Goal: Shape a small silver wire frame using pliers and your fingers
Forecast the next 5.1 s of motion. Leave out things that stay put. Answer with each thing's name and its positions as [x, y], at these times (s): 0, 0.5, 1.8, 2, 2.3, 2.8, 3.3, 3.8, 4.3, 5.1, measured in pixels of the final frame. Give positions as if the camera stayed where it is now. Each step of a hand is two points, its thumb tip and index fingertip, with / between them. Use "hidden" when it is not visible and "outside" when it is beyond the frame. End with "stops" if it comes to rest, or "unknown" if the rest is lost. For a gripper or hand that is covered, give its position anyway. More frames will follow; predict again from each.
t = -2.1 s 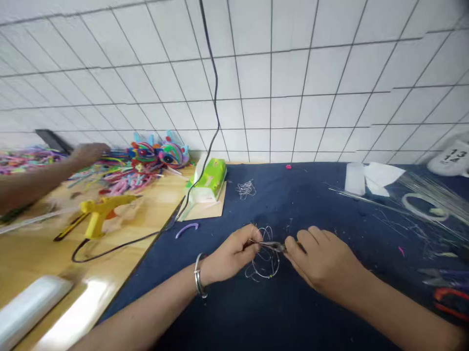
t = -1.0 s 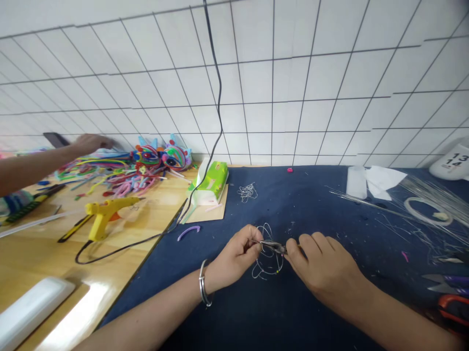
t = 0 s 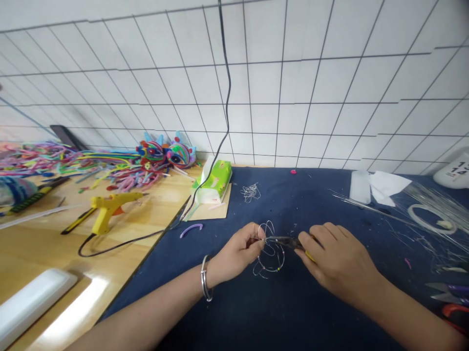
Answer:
silver wire frame: [270, 252] [268, 248] [261, 259] [263, 261] [263, 262] [263, 261] [262, 263] [262, 262] [260, 266] [259, 265]
yellow-handled pliers: [292, 243] [288, 246] [291, 249] [289, 250] [289, 248] [290, 251] [292, 250] [291, 248] [290, 251] [287, 251]
left hand: [265, 242]/[263, 244] [262, 242]/[262, 242] [258, 248]/[260, 250] [259, 249]/[261, 251] [261, 252]/[262, 253] [263, 250]/[263, 253] [260, 251]/[260, 253] [265, 248]/[271, 239] [265, 242]/[267, 247] [264, 241]/[266, 248]
right hand: [302, 250]/[301, 240] [298, 251]/[299, 244] [298, 256]/[299, 252] [297, 255]/[298, 253] [298, 253]/[299, 250] [299, 255]/[303, 254] [299, 255]/[301, 253] [298, 254]/[299, 251] [296, 256]/[297, 253] [295, 259]/[296, 256]

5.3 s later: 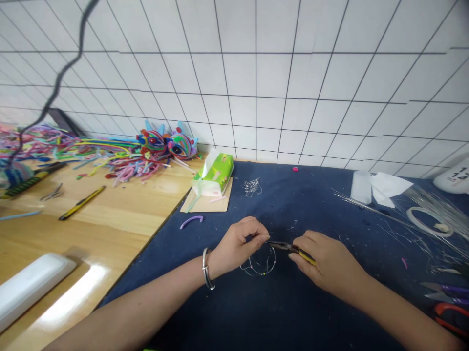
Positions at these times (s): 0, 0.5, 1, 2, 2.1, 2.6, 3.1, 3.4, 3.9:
silver wire frame: [261, 258] [262, 256] [262, 254] [265, 244] [266, 244] [268, 245] stops

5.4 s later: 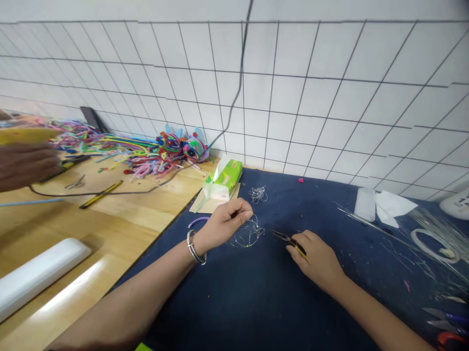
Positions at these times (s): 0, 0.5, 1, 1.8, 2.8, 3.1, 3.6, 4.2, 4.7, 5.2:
silver wire frame: [248, 232] [241, 225] [247, 231] [244, 226] [243, 228] [246, 232] [248, 234] [248, 237] [249, 238] [255, 234]
yellow-handled pliers: [290, 241] [275, 228] [284, 237] [278, 226] [280, 230] [290, 244] [300, 254] [290, 253] [293, 251] [294, 236]
small bent wire piece: hidden hidden hidden [265, 243] [265, 243] [265, 243] [265, 243] [265, 243] [270, 240] [273, 223]
left hand: [251, 212]/[249, 218] [245, 203]/[244, 208] [251, 209]/[249, 215] [248, 207]/[247, 211] [248, 208]/[247, 213] [252, 214]/[250, 219] [253, 216]/[252, 220] stops
right hand: [293, 246]/[294, 243] [279, 233]/[283, 231] [292, 242]/[293, 238] [283, 230]/[287, 227] [286, 237]/[288, 231] [304, 245]/[297, 242] [302, 256]/[310, 262] [294, 251]/[303, 271] [297, 253]/[307, 267] [301, 244]/[300, 238]

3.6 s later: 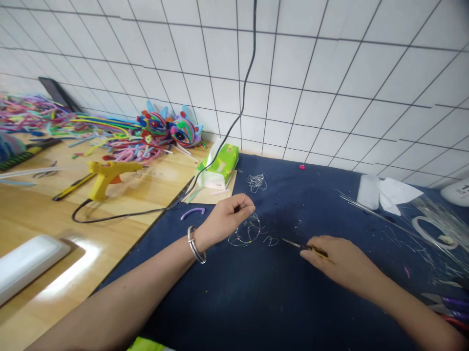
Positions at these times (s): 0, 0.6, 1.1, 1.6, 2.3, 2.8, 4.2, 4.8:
silver wire frame: [247, 229] [247, 232] [249, 233] [256, 229] [263, 231] [268, 235] [268, 238] [265, 241]
yellow-handled pliers: [303, 248] [293, 247] [296, 245] [298, 230] [301, 230] stops
small bent wire piece: [267, 240] [267, 240] [272, 237] [277, 219] [280, 219] stops
left hand: [253, 208]/[251, 213] [254, 210]/[253, 215] [255, 211]/[253, 216] [257, 209]/[255, 214] [261, 214]/[258, 219] [263, 216]/[261, 221] [260, 228]/[264, 224] [255, 228]/[268, 221]
right hand: [306, 250]/[313, 255] [297, 246]/[306, 264] [301, 247]/[311, 261] [306, 239]/[304, 232] [307, 239]/[308, 235] [307, 238]/[309, 237] stops

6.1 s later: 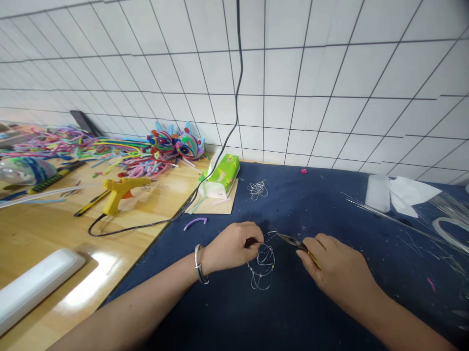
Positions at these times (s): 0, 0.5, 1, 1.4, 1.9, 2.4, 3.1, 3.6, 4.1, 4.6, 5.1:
silver wire frame: [262, 263] [267, 268] [263, 267] [262, 270] [272, 273] [277, 287] [288, 284] [291, 279] [284, 263] [273, 262] [272, 266]
yellow-handled pliers: [298, 245] [295, 248] [295, 247] [296, 247] [287, 248] [291, 246] [302, 243] [304, 243] [296, 243] [299, 245] [297, 247]
small bent wire piece: [272, 233] [270, 238] [270, 235] [270, 234] [267, 229] [274, 219] [289, 212] [290, 213] [280, 230] [275, 231] [275, 234]
left hand: [255, 244]/[263, 248] [259, 247]/[259, 251] [259, 247]/[260, 249] [255, 250]/[262, 254] [266, 253]/[269, 255] [267, 260]/[274, 262] [277, 270]/[277, 264] [280, 266]/[278, 265] [276, 255]/[274, 258] [261, 250]/[264, 254] [260, 251]/[265, 251]
right hand: [304, 251]/[308, 249] [302, 255]/[308, 256] [304, 255]/[310, 257] [303, 255]/[304, 252] [294, 256]/[292, 269] [296, 252]/[287, 267] [308, 248]/[296, 263] [310, 251]/[299, 261] [304, 254]/[298, 265] [304, 253]/[301, 253] [302, 256]/[300, 253]

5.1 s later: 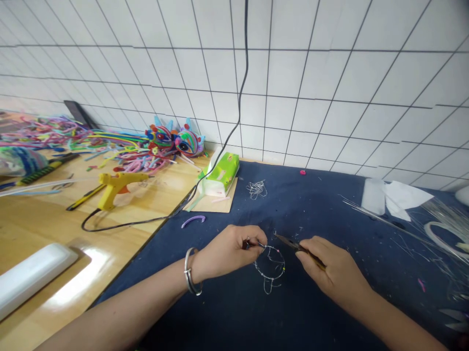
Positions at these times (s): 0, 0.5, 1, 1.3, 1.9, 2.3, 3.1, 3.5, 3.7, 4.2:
silver wire frame: [270, 265] [271, 265] [268, 269] [267, 270] [268, 264] [269, 276] [273, 279] stops
yellow-handled pliers: [296, 247] [294, 250] [293, 251] [293, 251] [293, 253] [293, 252] [313, 252] [305, 252] [300, 263] [300, 263]
small bent wire piece: [274, 234] [272, 238] [271, 239] [271, 239] [271, 242] [271, 239] [290, 245] [277, 243] [268, 253] [268, 253]
left hand: [259, 250]/[265, 250] [262, 250]/[266, 251] [259, 249]/[267, 255] [256, 251]/[261, 257] [257, 250]/[251, 258] [264, 257]/[258, 262] [265, 268]/[261, 273] [266, 267]/[263, 271] [264, 267]/[262, 271] [262, 265]/[261, 270]
right hand: [301, 255]/[298, 253] [301, 258]/[297, 258] [300, 258]/[296, 257] [298, 259]/[295, 258] [299, 262]/[296, 260] [299, 261]/[295, 259] [318, 253]/[328, 264] [313, 260]/[318, 261] [308, 273]/[312, 269] [308, 274]/[312, 270]

